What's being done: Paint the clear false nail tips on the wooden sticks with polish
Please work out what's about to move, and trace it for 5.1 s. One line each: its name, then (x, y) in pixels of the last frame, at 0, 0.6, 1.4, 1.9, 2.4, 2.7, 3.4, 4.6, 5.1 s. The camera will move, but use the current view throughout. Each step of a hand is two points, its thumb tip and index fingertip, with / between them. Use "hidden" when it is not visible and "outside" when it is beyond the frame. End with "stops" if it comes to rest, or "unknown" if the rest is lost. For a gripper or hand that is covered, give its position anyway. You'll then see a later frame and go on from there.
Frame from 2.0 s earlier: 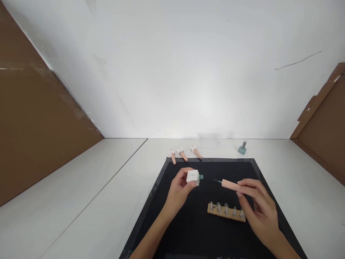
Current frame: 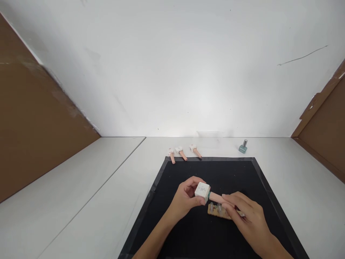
white square nail polish bottle: (203, 191) (202, 191) (201, 194) (193, 185) (198, 180) (199, 180) (200, 180) (206, 187) (208, 199)
pink polish cap with brush: (219, 199) (219, 197) (216, 201) (234, 192) (247, 193) (250, 198) (252, 208) (238, 191) (223, 204)
left hand: (208, 202)/(205, 187) (209, 196)/(206, 188) (207, 198)/(203, 192) (196, 182)/(197, 180) (203, 180)/(199, 175) (204, 181)/(199, 175) (205, 181)/(200, 176) (208, 187)/(208, 181) (210, 197)/(211, 195)
right hand: (227, 201)/(219, 198) (224, 195)/(219, 203) (221, 199)/(218, 212) (240, 190)/(234, 192) (258, 194)/(252, 192) (258, 198)/(257, 204) (261, 208)/(262, 222) (247, 193)/(239, 197) (233, 209)/(218, 210)

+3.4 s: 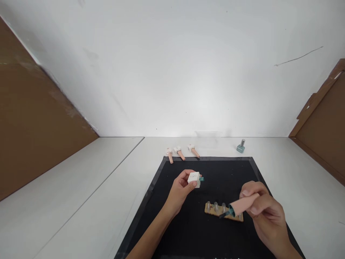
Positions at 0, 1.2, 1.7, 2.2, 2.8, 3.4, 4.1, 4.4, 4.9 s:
white square nail polish bottle: (195, 179) (199, 186) (201, 197) (197, 197) (194, 193) (187, 191) (198, 189) (200, 193) (200, 193)
pink polish cap with brush: (242, 205) (231, 189) (215, 202) (215, 200) (223, 195) (232, 205) (236, 200) (239, 186) (246, 184)
left hand: (200, 180)/(196, 175) (202, 185)/(203, 180) (204, 195)/(205, 193) (202, 202)/(196, 192) (196, 196)/(194, 189) (183, 193)/(189, 185) (205, 196)/(197, 187) (202, 202)/(201, 190) (210, 230)/(209, 207)
right hand: (251, 204)/(251, 218) (239, 191)/(231, 194) (225, 206)/(210, 207) (221, 199)/(213, 198) (228, 193)/(221, 195) (242, 206)/(234, 206) (244, 203)/(238, 209) (245, 191)/(240, 194) (251, 189)/(245, 191)

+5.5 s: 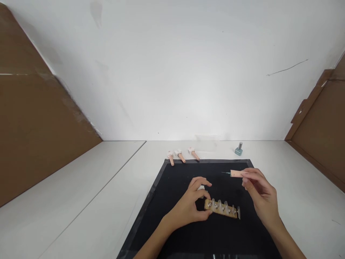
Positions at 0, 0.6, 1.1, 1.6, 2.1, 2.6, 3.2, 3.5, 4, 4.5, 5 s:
pink polish cap with brush: (238, 173) (237, 176) (229, 211) (234, 197) (242, 206) (247, 186) (225, 191) (225, 191) (224, 191) (241, 175) (235, 176)
wooden stand with clear false nail tips: (222, 209) (208, 218) (198, 214) (209, 182) (212, 192) (220, 210) (216, 200) (217, 200) (220, 204) (220, 200) (219, 190)
left hand: (209, 213)/(209, 206) (211, 186)/(217, 195) (209, 185)/(215, 206) (182, 172)/(193, 178) (195, 182)/(197, 191) (207, 193)/(208, 205) (208, 200)/(209, 206) (209, 201)/(211, 207) (209, 201)/(210, 207) (206, 187)/(207, 197) (207, 183)/(207, 190)
right hand: (244, 178)/(240, 179) (239, 169)/(236, 176) (214, 199)/(209, 195) (225, 183)/(223, 184) (230, 193)/(230, 197) (241, 165)/(245, 181) (226, 187)/(225, 197) (223, 190)/(223, 196) (220, 193)/(222, 193) (245, 170)/(241, 174) (240, 168)/(239, 174)

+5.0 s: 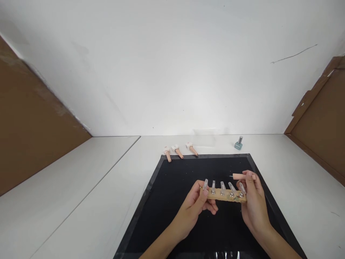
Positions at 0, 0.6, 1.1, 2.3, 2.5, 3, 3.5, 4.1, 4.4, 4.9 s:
pink polish cap with brush: (241, 176) (253, 169) (251, 170) (233, 199) (233, 193) (232, 193) (234, 192) (234, 197) (234, 193) (236, 192)
wooden stand with clear false nail tips: (224, 194) (225, 199) (225, 206) (220, 192) stops
left hand: (210, 187)/(209, 194) (208, 197)/(208, 206) (211, 196)/(211, 205) (210, 198)/(214, 206) (210, 199)/(215, 207) (211, 200)/(216, 205) (211, 199)/(215, 204) (211, 199)/(215, 204) stops
right hand: (249, 168)/(245, 174) (257, 163)/(255, 168) (255, 166)/(252, 169) (236, 202)/(229, 198) (234, 195)/(229, 194) (234, 197)/(229, 194) (235, 195)/(230, 194) (236, 198)/(230, 198) (236, 193)/(231, 194) (238, 193)/(233, 193)

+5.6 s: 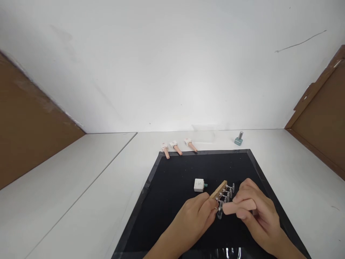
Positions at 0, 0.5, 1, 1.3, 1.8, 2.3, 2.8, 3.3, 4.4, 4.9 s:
pink polish cap with brush: (237, 207) (241, 208) (236, 213) (236, 211) (253, 201) (241, 212) (243, 207) (241, 208) (242, 207) (242, 213)
wooden stand with clear false nail tips: (222, 194) (222, 196) (223, 199) (224, 201) (233, 237) (240, 240) (238, 242) stops
left hand: (213, 206)/(217, 211) (212, 205)/(217, 211) (212, 206)/(216, 217) (212, 207)/(214, 218) (213, 214)/(209, 222) (219, 216)/(211, 222) (217, 216)/(211, 224) (221, 216)/(215, 225) (221, 218)/(214, 225) (219, 218)/(211, 226)
right hand: (241, 210)/(234, 209) (244, 214)/(234, 211) (242, 216)/(234, 213) (241, 213)/(234, 211) (266, 204)/(256, 209) (243, 212)/(237, 216) (244, 203)/(241, 211) (240, 203)/(238, 213) (239, 202)/(237, 213) (246, 211)/(237, 213)

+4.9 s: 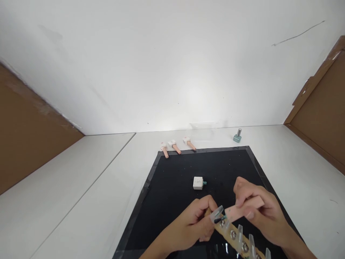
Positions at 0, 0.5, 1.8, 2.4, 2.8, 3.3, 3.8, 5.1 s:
pink polish cap with brush: (241, 209) (249, 196) (243, 202) (243, 201) (241, 205) (241, 204) (241, 204) (238, 208)
wooden stand with clear false nail tips: (238, 239) (236, 241) (235, 220) (233, 218) (230, 213) (229, 212) (230, 213) (233, 219)
left hand: (218, 215)/(211, 223) (218, 220)/(211, 229) (219, 220)/(212, 230) (219, 218)/(214, 228) (221, 214)/(218, 227) (221, 214)/(218, 225) (221, 214)/(218, 225) (215, 215)/(208, 225)
right hand: (246, 207)/(236, 210) (249, 184)/(250, 200) (236, 189)/(245, 207) (236, 189)/(245, 208) (233, 193)/(245, 211) (234, 191)/(243, 209) stops

